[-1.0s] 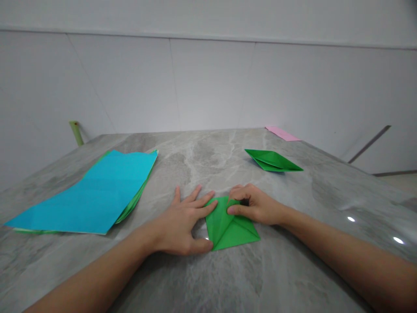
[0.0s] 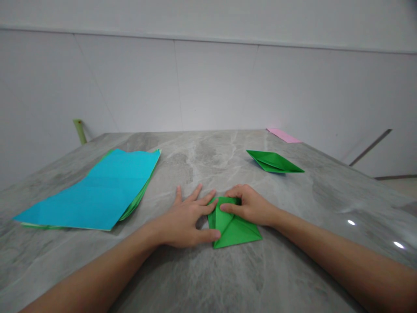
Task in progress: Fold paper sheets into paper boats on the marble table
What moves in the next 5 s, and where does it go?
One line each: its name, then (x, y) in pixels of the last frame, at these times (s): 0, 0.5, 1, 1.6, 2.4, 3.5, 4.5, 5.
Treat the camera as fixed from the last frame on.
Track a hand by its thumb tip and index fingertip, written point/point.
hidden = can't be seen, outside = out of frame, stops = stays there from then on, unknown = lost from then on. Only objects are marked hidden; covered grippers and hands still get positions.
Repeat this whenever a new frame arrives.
green paper folded into a square: (233, 221) (232, 221) (228, 221) (212, 219) (211, 199) (215, 207) (214, 211) (216, 212)
left hand: (221, 238)/(223, 202) (219, 238)/(223, 202) (218, 209)/(215, 201) (213, 206)/(202, 214) (211, 195)/(211, 189) (213, 195)/(211, 201) (208, 192)/(198, 204) (209, 192)/(196, 205)
right hand: (220, 207)/(231, 214) (219, 208)/(231, 216) (219, 205)/(233, 214) (223, 209)/(231, 216) (229, 191)/(225, 191) (227, 193)/(228, 189) (230, 192)/(229, 200) (230, 199)/(239, 212)

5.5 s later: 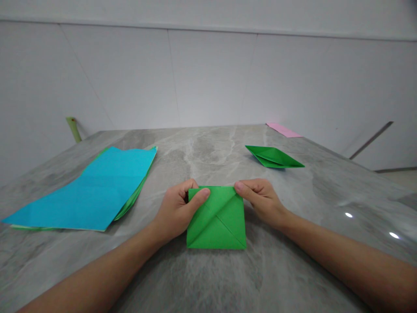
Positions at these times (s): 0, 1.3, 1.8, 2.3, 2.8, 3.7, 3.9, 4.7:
green paper folded into a square: (216, 216) (220, 182) (217, 183) (213, 192) (217, 208) (220, 211) stops
left hand: (208, 191)/(194, 206) (206, 186)/(201, 179) (192, 176)/(184, 182) (208, 187)/(205, 178) (214, 193)/(215, 200) (222, 238)/(231, 217) (219, 243)/(230, 218) (213, 233)/(210, 209)
right hand: (235, 185)/(248, 206) (242, 174)/(242, 193) (241, 180)/(243, 199) (236, 184)/(242, 205) (224, 191)/(224, 186) (224, 196)/(232, 205) (224, 196)/(231, 203) (223, 194)/(229, 200)

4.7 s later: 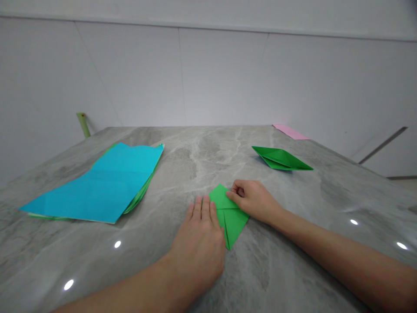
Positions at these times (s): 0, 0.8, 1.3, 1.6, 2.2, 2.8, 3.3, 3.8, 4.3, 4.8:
green paper folded into a square: (224, 211) (244, 216) (244, 217) (244, 217) (240, 216) (242, 214) (241, 214) (241, 213) (242, 216) (240, 210)
left hand: (219, 231)/(216, 207) (224, 215)/(219, 199) (212, 204)/(216, 203) (211, 203)/(215, 205) (249, 261)/(264, 246) (244, 241)/(239, 210) (244, 239)/(240, 214) (240, 237)/(226, 213) (236, 238)/(225, 196) (236, 236)/(242, 223)
right hand: (229, 193)/(235, 199) (232, 194)/(232, 196) (230, 195)/(230, 197) (229, 196)/(229, 197) (227, 195)/(228, 196) (236, 190)/(234, 179) (234, 194)/(233, 173) (233, 201)/(228, 185) (227, 193)/(227, 194) (227, 191)/(230, 174)

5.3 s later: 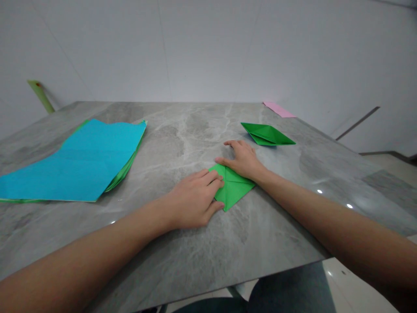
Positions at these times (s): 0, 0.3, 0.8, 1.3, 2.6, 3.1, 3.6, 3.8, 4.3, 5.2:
green paper folded into a square: (227, 183) (225, 182) (228, 183) (219, 174) (217, 192) (221, 188) (220, 189) (220, 186) stops
left hand: (224, 206)/(224, 188) (223, 203)/(225, 189) (223, 203)/(227, 193) (207, 168)/(204, 162) (210, 177)/(211, 179) (212, 191)/(218, 176) (215, 192)/(219, 174) (217, 195)/(218, 172) (221, 208)/(218, 171) (210, 191)/(214, 169)
right hand: (217, 160)/(225, 144) (222, 164)/(226, 158) (223, 164)/(225, 155) (226, 155)/(231, 159) (216, 163)/(228, 174) (221, 163)/(224, 152) (219, 173)/(222, 150) (217, 176)/(221, 150) (214, 199)/(216, 156) (214, 214)/(211, 160)

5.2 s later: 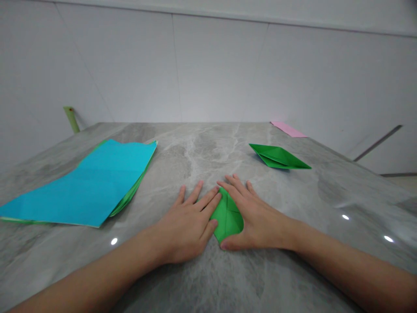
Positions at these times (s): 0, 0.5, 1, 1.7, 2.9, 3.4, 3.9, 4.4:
right hand: (222, 249)/(219, 184) (222, 232)/(222, 176) (224, 207)/(227, 169) (226, 206)/(227, 170) (234, 179)/(234, 162) (230, 185)/(232, 164) (226, 204)/(228, 168) (225, 215)/(223, 173)

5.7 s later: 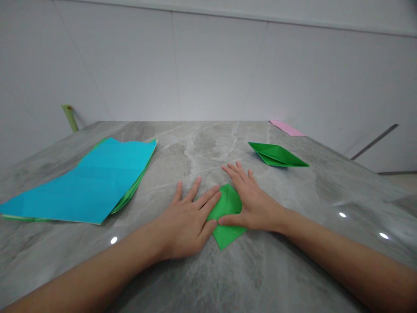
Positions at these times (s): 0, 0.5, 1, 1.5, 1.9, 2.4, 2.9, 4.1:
green paper folded into a square: (226, 211) (226, 213) (227, 208) (230, 209) (224, 199) (229, 197) (224, 205) (217, 220)
left hand: (218, 222)/(223, 193) (218, 227)/(222, 194) (221, 226)/(214, 190) (221, 222)/(211, 193) (215, 191)/(207, 180) (223, 198)/(219, 207) (225, 203)/(224, 202) (222, 201)/(216, 211)
right hand: (218, 223)/(220, 168) (224, 188)/(231, 157) (227, 182)/(226, 183) (226, 190)/(234, 188) (230, 192)/(226, 187) (230, 186)/(234, 192) (224, 195)/(228, 200) (222, 203)/(230, 209)

